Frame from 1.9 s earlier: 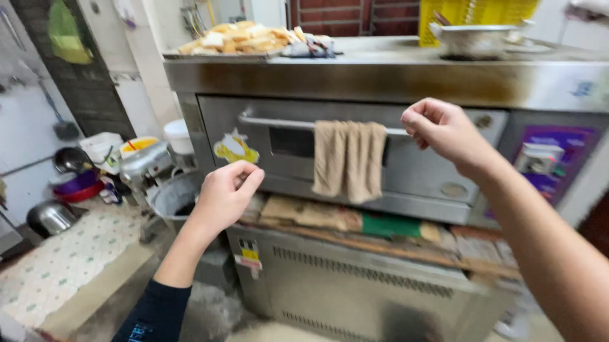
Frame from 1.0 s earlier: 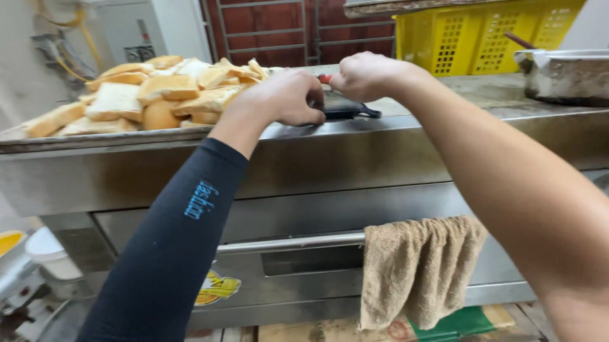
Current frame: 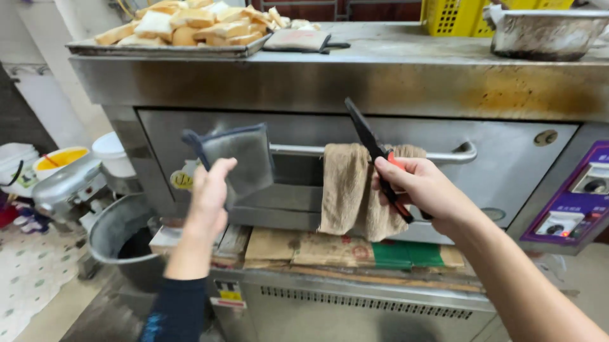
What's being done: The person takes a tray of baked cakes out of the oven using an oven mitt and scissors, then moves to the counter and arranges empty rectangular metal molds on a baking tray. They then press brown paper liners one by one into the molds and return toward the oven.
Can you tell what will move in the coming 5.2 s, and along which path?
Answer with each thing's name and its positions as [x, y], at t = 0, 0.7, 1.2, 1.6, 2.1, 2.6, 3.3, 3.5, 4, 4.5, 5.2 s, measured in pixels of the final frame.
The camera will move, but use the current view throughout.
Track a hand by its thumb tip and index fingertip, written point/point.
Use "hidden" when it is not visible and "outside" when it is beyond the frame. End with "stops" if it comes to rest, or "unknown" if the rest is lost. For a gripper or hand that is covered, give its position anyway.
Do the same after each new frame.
gray pot holder with blue trim: [238, 161] [274, 161] [267, 171] [266, 259] [268, 300] [173, 289] [229, 164] [227, 161] [219, 173] [218, 259] outside
black and red pliers: [379, 158] [374, 223] [354, 267] [330, 302] [374, 293] [366, 216] [338, 160] [338, 158] [341, 165] [366, 223] outside
steel oven door: [343, 166] [343, 166] [329, 171] [329, 214] [325, 234] [334, 244] stops
tray of baked cakes: hidden hidden hidden [328, 133] [328, 133] [328, 133] [328, 133] [328, 133] [328, 133] [334, 167] [316, 231]
left hand: [229, 159]/[233, 151] [261, 152]/[271, 144] [259, 163]/[266, 154] [255, 248]/[264, 234] [260, 278]/[269, 266] [161, 270]/[185, 262] [227, 150]/[245, 163] [224, 149]/[245, 160] [212, 160]/[233, 171] [208, 235]/[231, 239] [252, 337]/[281, 328]
right hand: [380, 161]/[378, 184] [395, 210]/[392, 238] [384, 246]/[380, 280] [365, 261]/[386, 307] [387, 251]/[392, 286] [367, 193]/[374, 213] [344, 152]/[345, 161] [343, 151]/[346, 159] [346, 162]/[350, 168] [369, 210]/[381, 222] [329, 311]/[347, 341]

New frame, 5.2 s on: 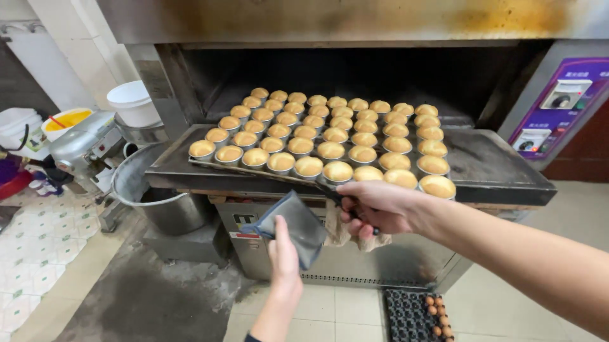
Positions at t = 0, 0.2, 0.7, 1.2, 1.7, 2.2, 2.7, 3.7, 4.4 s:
gray pot holder with blue trim: [293, 228] [315, 224] [364, 225] [381, 221] [369, 224] [315, 213] [247, 269] [382, 268] [394, 254]
black and red pliers: [343, 201] [347, 213] [537, 163] [501, 161] [514, 175] [538, 249] [367, 275] [485, 174] [430, 145]
tray of baked cakes: [325, 135] [326, 137] [336, 138] [355, 143] [371, 145] [401, 160] [352, 177] [356, 160] [358, 144]
left hand: [279, 218]/[299, 218] [300, 217]/[322, 214] [354, 223]/[356, 213] [373, 218]/[367, 209] [355, 215]/[364, 210] [298, 199]/[315, 194] [221, 271]/[237, 253] [368, 267]/[369, 249] [382, 252]/[383, 238]
right hand: [338, 188]/[352, 205] [341, 198]/[358, 219] [531, 147]/[550, 170] [488, 150]/[513, 166] [507, 171]/[527, 183] [537, 246]/[556, 265] [360, 273]/[369, 294] [480, 161]/[503, 182] [423, 141]/[441, 149]

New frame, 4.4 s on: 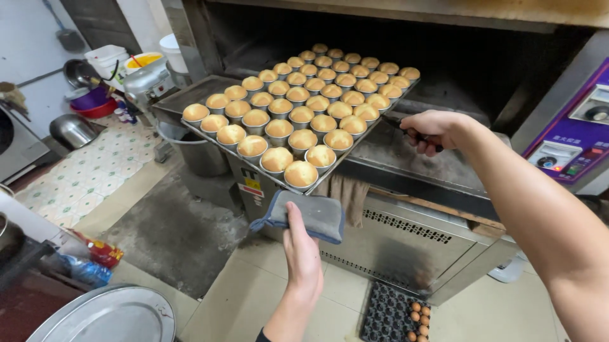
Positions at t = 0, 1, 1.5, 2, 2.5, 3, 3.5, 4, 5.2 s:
gray pot holder with blue trim: [306, 215] [229, 133] [225, 99] [255, 68] [265, 68] [247, 83] [255, 178] [280, 152] [252, 19]
black and red pliers: [405, 129] [372, 160] [355, 115] [373, 84] [372, 71] [357, 75] [312, 73] [319, 72] outside
steel oven door: [338, 143] [338, 143] [338, 143] [338, 143] [338, 143] [338, 143] [338, 143] [325, 125] [359, 86]
tray of baked cakes: [306, 106] [317, 85] [314, 54] [341, 34] [350, 36] [333, 30] [333, 30] [333, 30] hidden
left hand: [288, 207]/[308, 201] [211, 115]/[227, 118] [199, 79]/[224, 82] [238, 48]/[260, 54] [249, 48]/[268, 54] [228, 63]/[249, 67] [243, 166]/[256, 165] [273, 137]/[280, 131] [250, 12]/[249, 17]
right hand: [400, 124]/[414, 135] [374, 151]/[383, 168] [353, 109]/[356, 117] [368, 77]/[371, 82] [368, 63]/[372, 69] [355, 68]/[357, 77] [312, 82]/[316, 101] [317, 89]/[323, 110] outside

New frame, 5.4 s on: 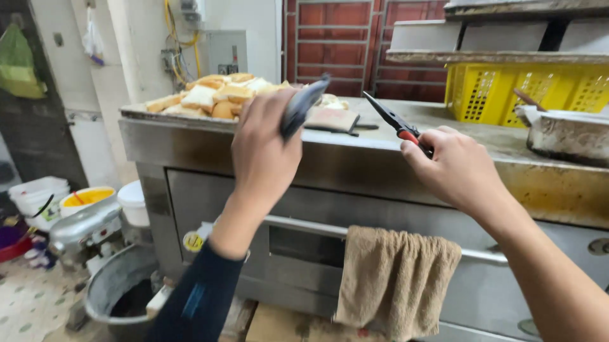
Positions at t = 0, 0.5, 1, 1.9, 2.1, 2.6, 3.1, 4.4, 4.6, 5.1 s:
gray pot holder with blue trim: [304, 105] [336, 119] [319, 117] hidden hidden hidden hidden hidden hidden hidden
black and red pliers: [402, 128] [383, 88] [332, 111] hidden hidden hidden hidden hidden hidden hidden
left hand: [301, 117]/[296, 85] [339, 97]/[329, 100] [291, 171]/[299, 155] unknown
right hand: [405, 146]/[417, 149] [380, 100]/[403, 111] [336, 109]/[351, 113] unknown

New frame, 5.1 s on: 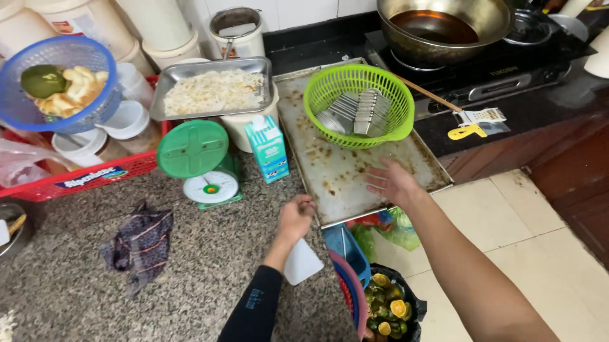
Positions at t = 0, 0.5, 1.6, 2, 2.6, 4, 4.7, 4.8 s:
green colander with metal molds: [359, 105] [363, 110] [465, 158] [491, 187] [545, 328] outside [319, 312] [316, 305]
stained metal baking tray: [360, 152] [360, 157] [353, 157] [376, 204] outside outside outside outside
left hand: [307, 205]/[309, 198] [324, 194]/[313, 187] [330, 211]/[326, 210] [329, 266]/[331, 258] outside outside outside outside
right hand: [382, 160]/[379, 159] [374, 139]/[364, 144] [495, 216]/[472, 212] [525, 262]/[495, 250] outside outside outside outside

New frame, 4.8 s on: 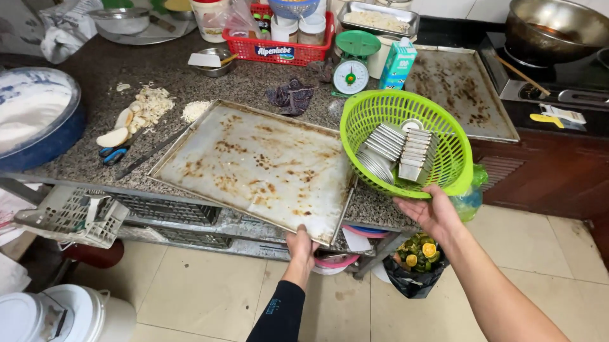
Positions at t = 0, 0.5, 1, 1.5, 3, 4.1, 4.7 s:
green colander with metal molds: [405, 145] [387, 148] [396, 159] [386, 166] [386, 166] [386, 166] hidden
stained metal baking tray: [257, 167] [261, 166] [265, 153] [271, 151] [229, 120] [225, 117] [236, 129]
long dark knife: [152, 152] [152, 152] [152, 152] [152, 152] [150, 137] [165, 123] [140, 127]
left hand: [304, 226]/[298, 221] [318, 215]/[331, 231] [315, 203]/[322, 217] [295, 188]/[299, 205] [142, 155]/[143, 150] [162, 133]/[162, 133] [145, 138]/[145, 140]
right hand: [423, 187]/[405, 187] [417, 175]/[402, 178] [431, 182]/[417, 185] [415, 150]/[407, 170] [153, 130]/[166, 139] [158, 126]/[168, 136] [161, 132]/[176, 136]

